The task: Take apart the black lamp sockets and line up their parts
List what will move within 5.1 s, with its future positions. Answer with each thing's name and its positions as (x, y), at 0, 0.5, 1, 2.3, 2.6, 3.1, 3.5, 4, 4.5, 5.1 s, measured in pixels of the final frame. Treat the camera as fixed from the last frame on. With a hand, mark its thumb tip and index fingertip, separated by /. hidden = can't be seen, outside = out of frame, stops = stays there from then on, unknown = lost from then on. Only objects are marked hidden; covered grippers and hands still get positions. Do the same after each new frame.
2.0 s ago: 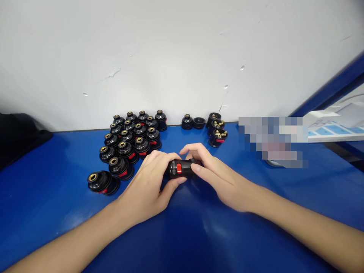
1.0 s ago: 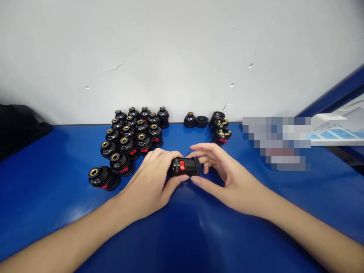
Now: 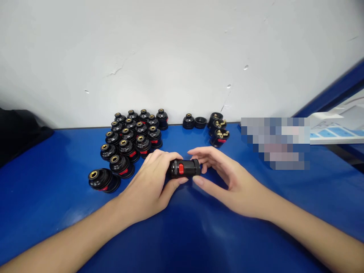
right hand: (193, 176)/(189, 157) (194, 175)/(189, 160) (194, 174)/(189, 161) (195, 177)/(189, 156) (194, 176)/(189, 156) (196, 168)/(188, 160) stops

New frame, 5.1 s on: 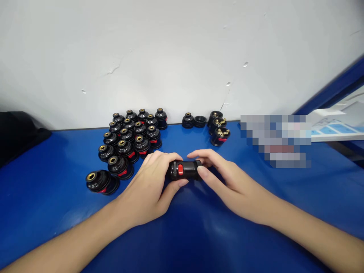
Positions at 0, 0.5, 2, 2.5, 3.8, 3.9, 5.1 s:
black threaded socket ring: (199, 168) (200, 170) (198, 166) (200, 160) (199, 115) stops
left hand: (183, 179)/(183, 165) (182, 179)/(183, 165) (180, 175)/(180, 163) (179, 174)/(179, 161) (179, 175)/(180, 162) (179, 174)/(180, 163) (184, 179)/(176, 160)
right hand: (196, 170)/(188, 158) (196, 176)/(190, 156) (192, 177)/(189, 161) (194, 169)/(188, 152) (195, 116)/(202, 119) (193, 118)/(202, 119) (186, 163)/(184, 169)

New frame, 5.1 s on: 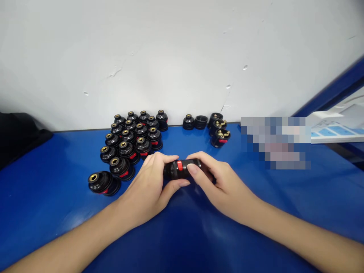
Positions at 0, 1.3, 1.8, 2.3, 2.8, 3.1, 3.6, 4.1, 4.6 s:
black socket body with red switch: (187, 168) (187, 166) (186, 164) (186, 166) (188, 166) (187, 164) (186, 166) (188, 164) (183, 154)
black domed socket cap: (169, 169) (168, 167) (168, 166) (167, 165) (168, 166) (166, 163) (167, 164) (170, 163) (166, 160)
left hand: (185, 180)/(177, 161) (179, 176)/(177, 160) (179, 176)/(176, 157) (177, 173)/(177, 158) (178, 177)/(178, 157) (174, 169)/(176, 157) (175, 172)/(177, 157) (176, 172)/(176, 155) (173, 168)/(171, 152)
right hand: (187, 164)/(185, 170) (190, 171)/(184, 162) (190, 169)/(187, 159) (192, 177)/(189, 169) (191, 172)/(189, 159) (189, 175)/(187, 162) (191, 173)/(203, 178) (192, 174)/(200, 173) (191, 170)/(183, 158)

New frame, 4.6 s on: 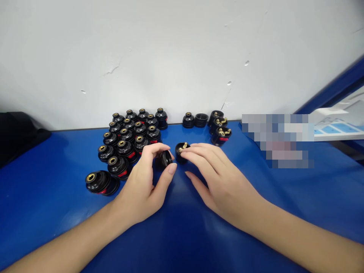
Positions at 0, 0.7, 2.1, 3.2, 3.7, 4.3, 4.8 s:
black socket body with red switch: (183, 152) (180, 131) (176, 122) stops
black domed socket cap: (165, 159) (165, 161) (173, 171) (188, 115) (188, 116) hidden hidden
left hand: (172, 167)/(170, 151) (175, 167)/(172, 151) (180, 174)/(181, 162) (177, 172)/(183, 163) (174, 169)/(182, 163) (174, 169)/(181, 163) (174, 171)/(181, 155)
right hand: (190, 169)/(182, 157) (195, 146)/(178, 130) (184, 173)/(178, 176) (190, 110)/(186, 114) (192, 112)/(186, 116) (173, 115)/(162, 118) (176, 118)/(163, 118)

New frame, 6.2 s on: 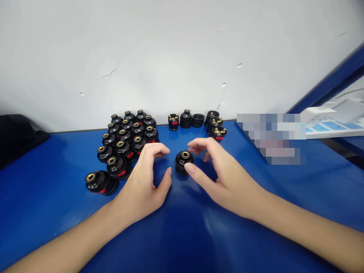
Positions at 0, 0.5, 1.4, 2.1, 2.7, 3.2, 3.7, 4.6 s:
assembled black lamp socket: (184, 163) (184, 162) (180, 168) stops
left hand: (168, 170)/(171, 152) (172, 172)/(176, 147) (181, 177)/(180, 166) (182, 179)/(180, 165) (181, 177)/(179, 163) stops
right hand: (186, 167)/(187, 150) (187, 176)/(173, 153) (186, 180)/(187, 164) (192, 169)/(185, 158) (191, 169)/(184, 157) (192, 177)/(184, 156) (193, 172)/(183, 154) (192, 176)/(183, 158)

